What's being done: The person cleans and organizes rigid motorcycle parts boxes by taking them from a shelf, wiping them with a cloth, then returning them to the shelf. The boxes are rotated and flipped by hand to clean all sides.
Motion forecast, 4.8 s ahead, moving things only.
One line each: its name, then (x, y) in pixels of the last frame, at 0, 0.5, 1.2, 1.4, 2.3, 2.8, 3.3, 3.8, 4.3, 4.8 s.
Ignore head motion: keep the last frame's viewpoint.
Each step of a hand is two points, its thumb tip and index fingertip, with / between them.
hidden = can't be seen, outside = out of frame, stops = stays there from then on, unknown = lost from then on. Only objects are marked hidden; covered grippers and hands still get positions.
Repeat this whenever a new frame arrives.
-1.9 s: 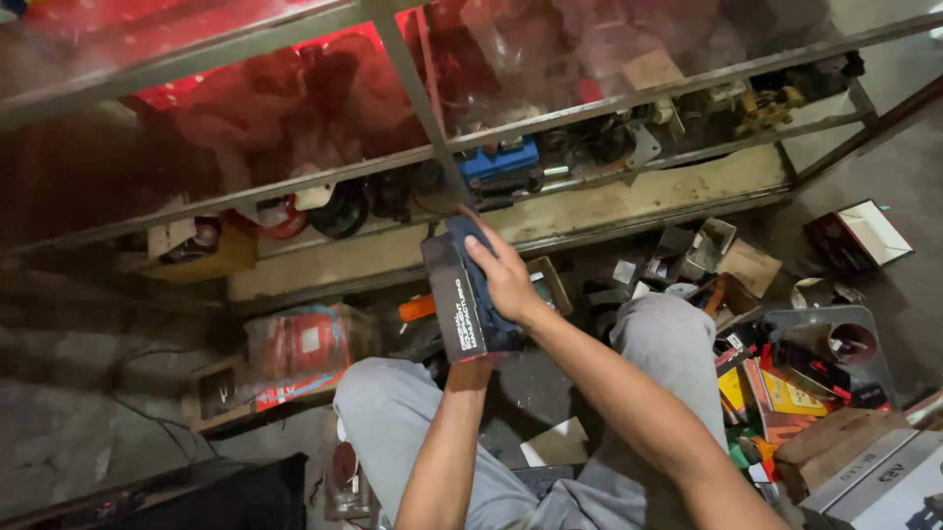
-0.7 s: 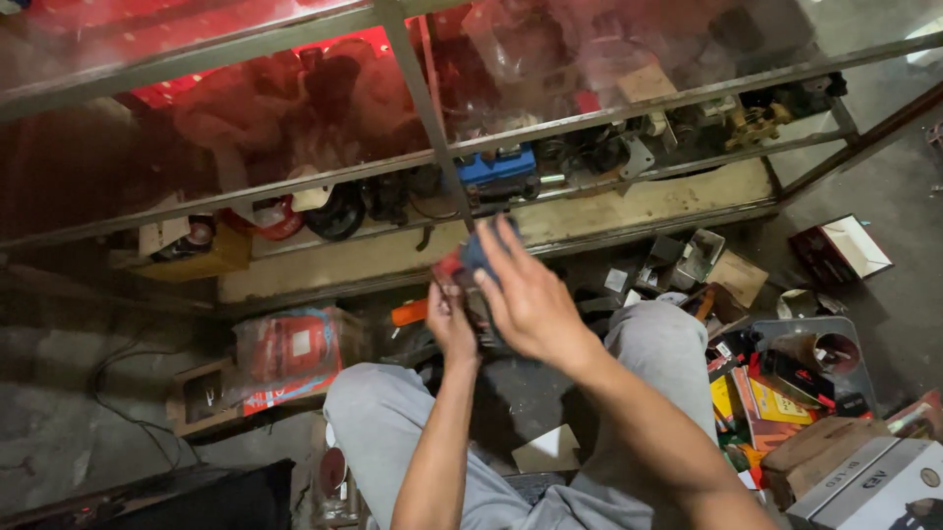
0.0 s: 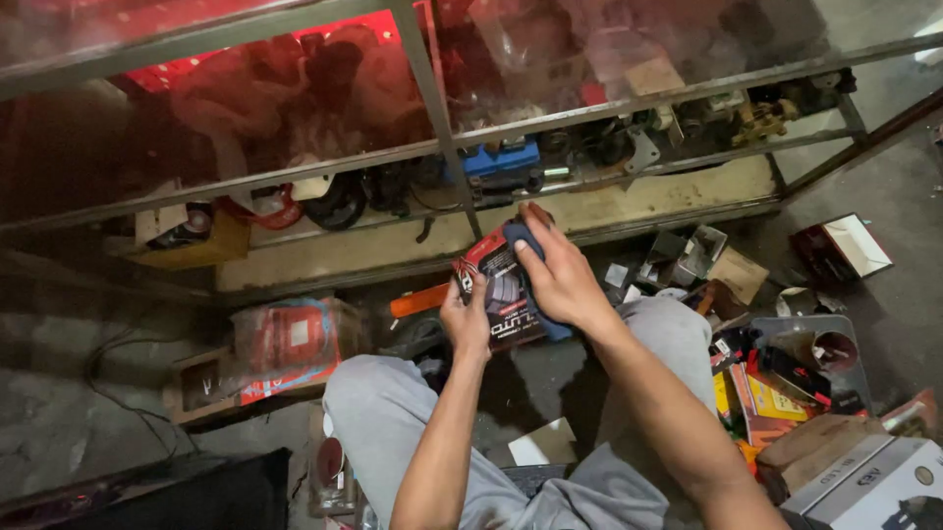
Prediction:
black and red clutch box: (505, 290) (514, 296) (505, 288) (505, 281) (518, 292) (516, 289) (511, 299) (508, 303) (522, 301) (515, 308)
dark blue cloth: (533, 275) (542, 256) (552, 252) (561, 243) (522, 250) (523, 245) (503, 252) (499, 280) (527, 260) (512, 275)
left hand: (477, 276)/(470, 264) (480, 273)/(473, 258) (482, 272)/(471, 259) (473, 269)/(474, 264) (511, 298)/(475, 270) (509, 297)/(470, 269) (507, 305)/(476, 274) (519, 313)/(489, 285) (525, 325)/(492, 285) (517, 332)/(478, 288)
right hand: (520, 249)/(526, 209) (536, 225)/(540, 199) (521, 255)/(545, 217) (530, 244)/(542, 218) (514, 254)/(517, 228) (513, 249)/(511, 230) (496, 256)/(493, 241) (490, 274)/(494, 259) (507, 250)/(509, 246) (502, 264)/(495, 264)

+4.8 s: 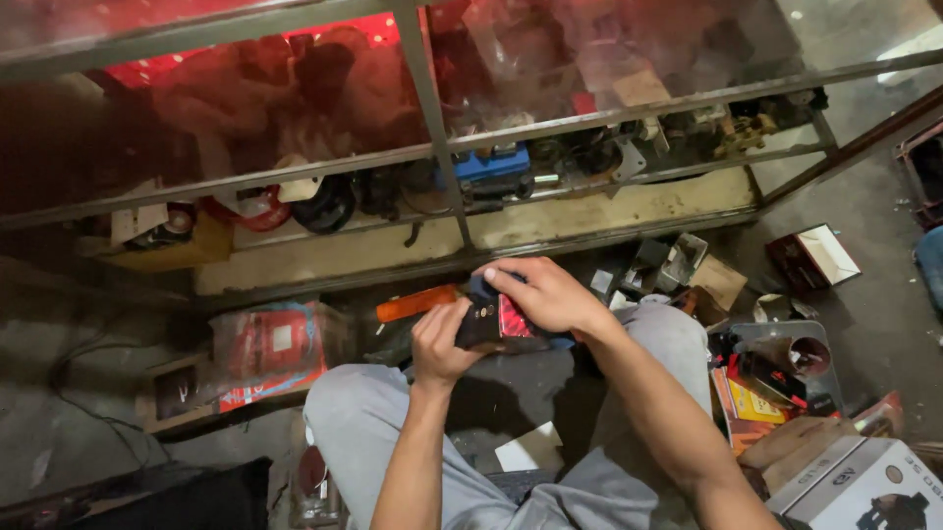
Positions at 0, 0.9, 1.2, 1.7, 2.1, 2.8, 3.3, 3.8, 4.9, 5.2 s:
black and red clutch box: (504, 319) (467, 285) (463, 277) (475, 256) (463, 305) (433, 288) (481, 291) (489, 308) (492, 309) (483, 306)
dark blue cloth: (501, 287) (535, 335) (507, 345) (518, 317) (540, 328) (566, 257) (442, 301) (460, 276) (456, 282) (471, 284)
left hand: (506, 343)/(467, 300) (420, 295)/(446, 281) (413, 296)/(440, 279) (394, 308)/(434, 259) (381, 296)/(427, 257) (360, 310)/(402, 257) (421, 299)/(451, 267) (426, 301)/(461, 264) (436, 307)/(471, 272) (422, 301)/(458, 266)
right hand: (492, 276)/(484, 276) (507, 276)/(485, 279) (511, 278)/(474, 288) (508, 287)/(511, 257) (516, 298)/(496, 278) (600, 224)/(565, 212) (449, 350)/(430, 301) (457, 311)/(448, 261) (452, 347)/(432, 306) (467, 332)/(448, 292)

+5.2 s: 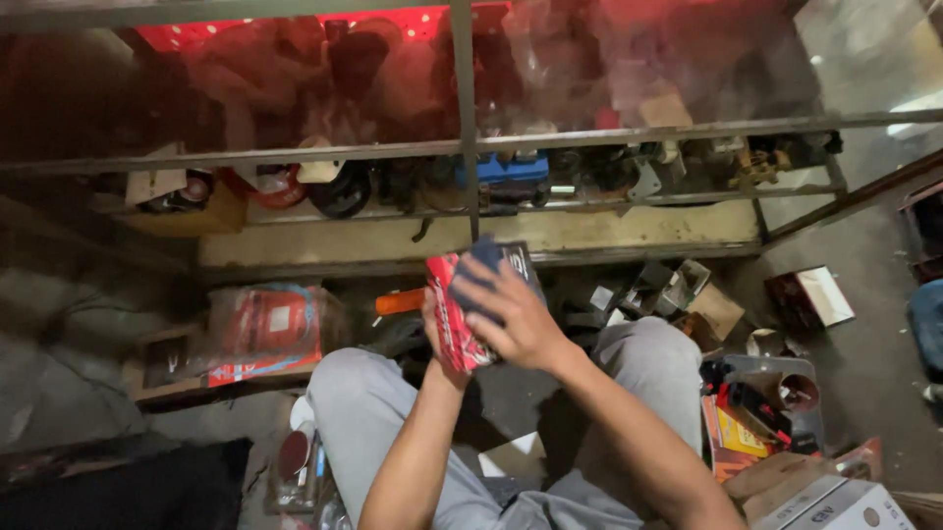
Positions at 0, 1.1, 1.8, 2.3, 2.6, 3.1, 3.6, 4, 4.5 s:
black and red clutch box: (483, 305) (477, 303) (484, 296) (474, 292) (482, 297) (484, 298) (468, 287) (453, 274) (460, 299)
dark blue cloth: (480, 280) (497, 268) (468, 311) (474, 314) (479, 294) (470, 320) (459, 311) (458, 304) (480, 258)
left hand: (424, 293)/(462, 263) (414, 290)/(451, 258) (425, 296)/(462, 274) (418, 287)/(464, 262) (420, 291)/(463, 261) (423, 293)/(467, 283) (408, 287)/(452, 271) (400, 291)/(437, 261) (405, 293)/(444, 263)
right hand: (471, 326)/(457, 285) (473, 298)/(478, 250) (453, 359)/(434, 314) (464, 358)/(442, 325) (463, 354)/(444, 313) (460, 366)/(436, 330) (450, 364)/(425, 326) (445, 350)/(423, 314) (474, 292)/(464, 247)

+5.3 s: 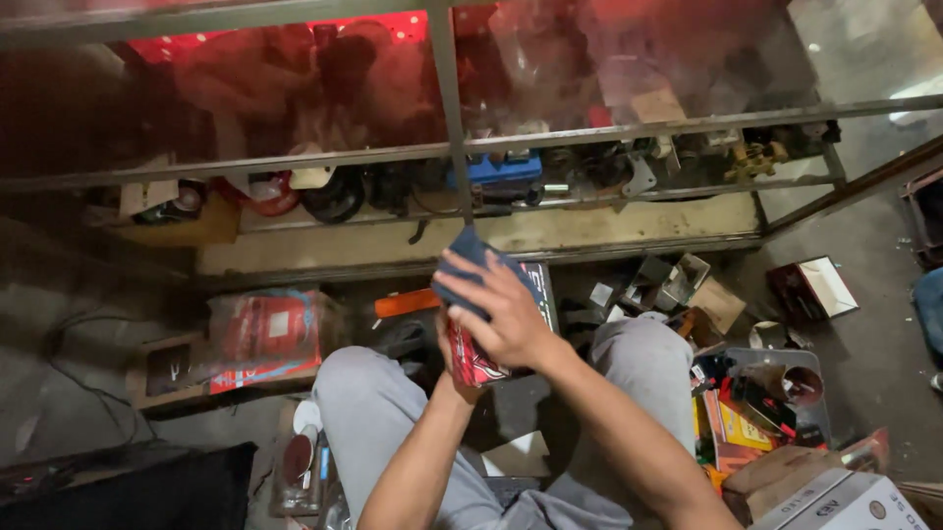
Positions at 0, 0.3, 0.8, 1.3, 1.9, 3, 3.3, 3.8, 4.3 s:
black and red clutch box: (498, 321) (497, 326) (498, 319) (469, 299) (488, 315) (485, 289) (477, 284) (502, 301) (477, 303)
dark blue cloth: (471, 272) (484, 260) (465, 265) (501, 269) (481, 265) (468, 282) (456, 287) (465, 274) (525, 259)
left hand: (436, 304)/(471, 271) (449, 299)/(490, 276) (443, 300)/(476, 267) (416, 289)/(453, 260) (440, 296)/(476, 263) (424, 304)/(460, 269) (442, 311)/(458, 272) (437, 300)/(461, 259) (422, 293)/(461, 263)
right hand: (460, 308)/(445, 270) (474, 290)/(464, 255) (450, 310)/(437, 270) (482, 297)/(477, 254) (472, 299)/(462, 258) (457, 330)/(432, 295) (444, 339)/(415, 312) (450, 313)/(430, 278) (517, 270)/(526, 235)

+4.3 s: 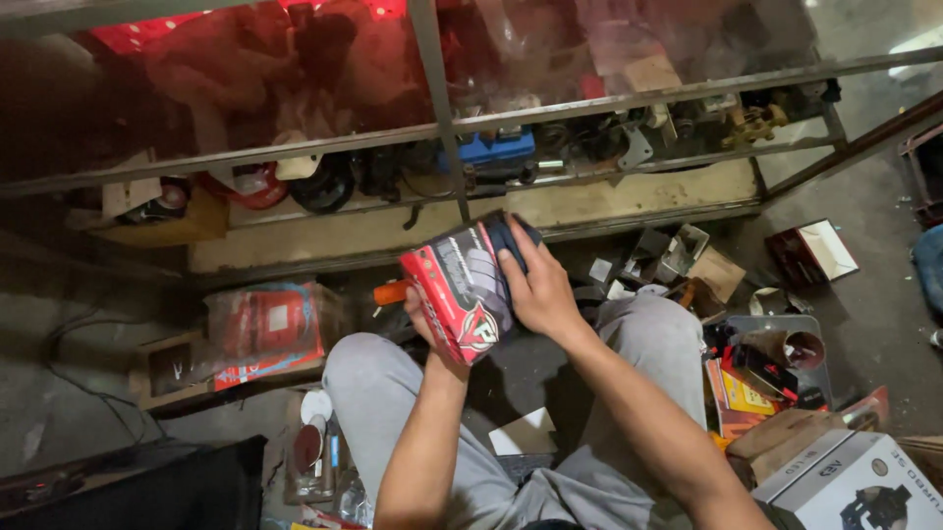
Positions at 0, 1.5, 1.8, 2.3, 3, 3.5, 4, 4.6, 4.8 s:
black and red clutch box: (466, 290) (482, 308) (496, 304) (442, 278) (416, 274) (403, 275) (482, 296) (489, 263) (478, 275)
dark blue cloth: (511, 243) (485, 233) (471, 241) (500, 250) (481, 268) (497, 257) (454, 253) (547, 233) (536, 239)
left hand: (408, 284)/(447, 250) (436, 292)/(462, 258) (444, 289)/(476, 255) (384, 285)/(410, 250) (361, 291)/(393, 254) (372, 291)/(401, 251) (428, 291)/(446, 253) (418, 258)/(444, 244) (438, 266)/(447, 264)
right hand: (504, 255)/(511, 218) (475, 245)/(469, 222) (463, 264)/(454, 241) (492, 245)/(493, 222) (453, 323)/(432, 291) (501, 272)/(494, 247) (450, 288)/(433, 256) (529, 233)/(528, 210) (519, 242)/(525, 208)

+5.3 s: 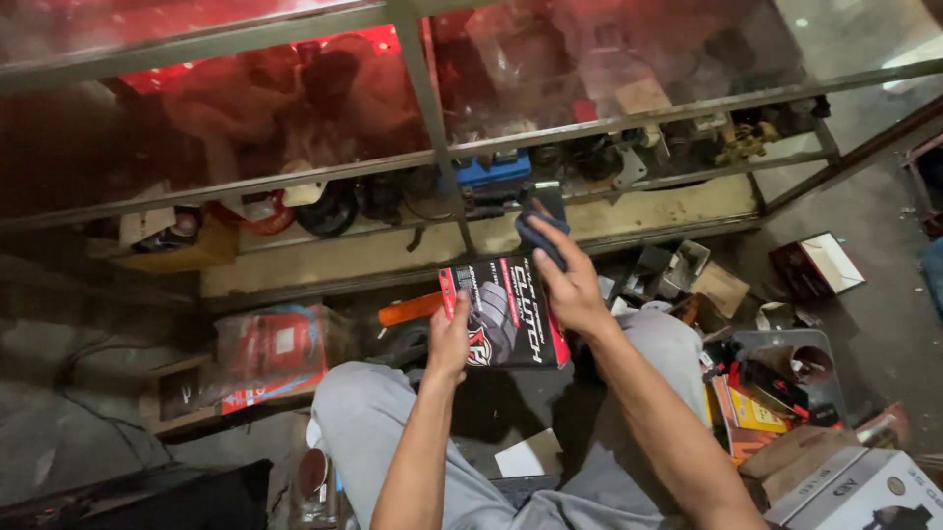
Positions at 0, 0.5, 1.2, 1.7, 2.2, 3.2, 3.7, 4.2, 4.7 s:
black and red clutch box: (502, 312) (504, 315) (492, 319) (433, 272) (498, 293) (490, 314) (448, 305) (454, 323) (483, 319)
dark blue cloth: (542, 236) (541, 229) (541, 262) (506, 265) (527, 260) (505, 271) (471, 296) (472, 274) (502, 262)
left hand: (459, 293)/(466, 312) (454, 300)/(464, 317) (456, 295)/(464, 294) (395, 286)/(411, 278) (447, 292)/(474, 292) (472, 307)/(497, 298) (437, 321)/(474, 289) (431, 313)/(463, 287) (443, 317)/(478, 288)
right hand: (531, 263)/(523, 231) (530, 261)/(519, 231) (544, 247)/(528, 232) (505, 294)/(495, 270) (540, 262)/(518, 233) (503, 272)/(496, 245) (474, 351)/(453, 317) (464, 310)/(452, 270) (509, 253)/(501, 238)

